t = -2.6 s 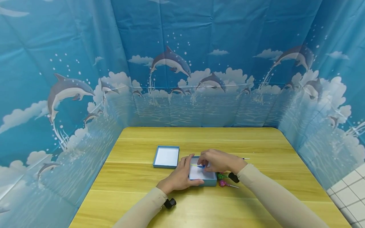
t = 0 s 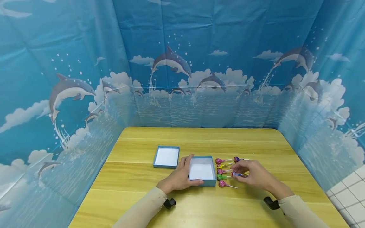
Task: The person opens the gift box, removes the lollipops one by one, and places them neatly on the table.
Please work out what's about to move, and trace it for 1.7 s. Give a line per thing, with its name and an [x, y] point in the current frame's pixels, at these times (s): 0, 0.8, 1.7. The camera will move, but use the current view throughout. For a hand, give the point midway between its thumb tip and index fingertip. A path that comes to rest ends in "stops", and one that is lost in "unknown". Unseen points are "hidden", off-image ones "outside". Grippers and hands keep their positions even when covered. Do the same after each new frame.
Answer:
blue-wrapped lollipop: [236, 174] [243, 183] [246, 183]
right hand: [238, 174] [245, 184] [249, 184]

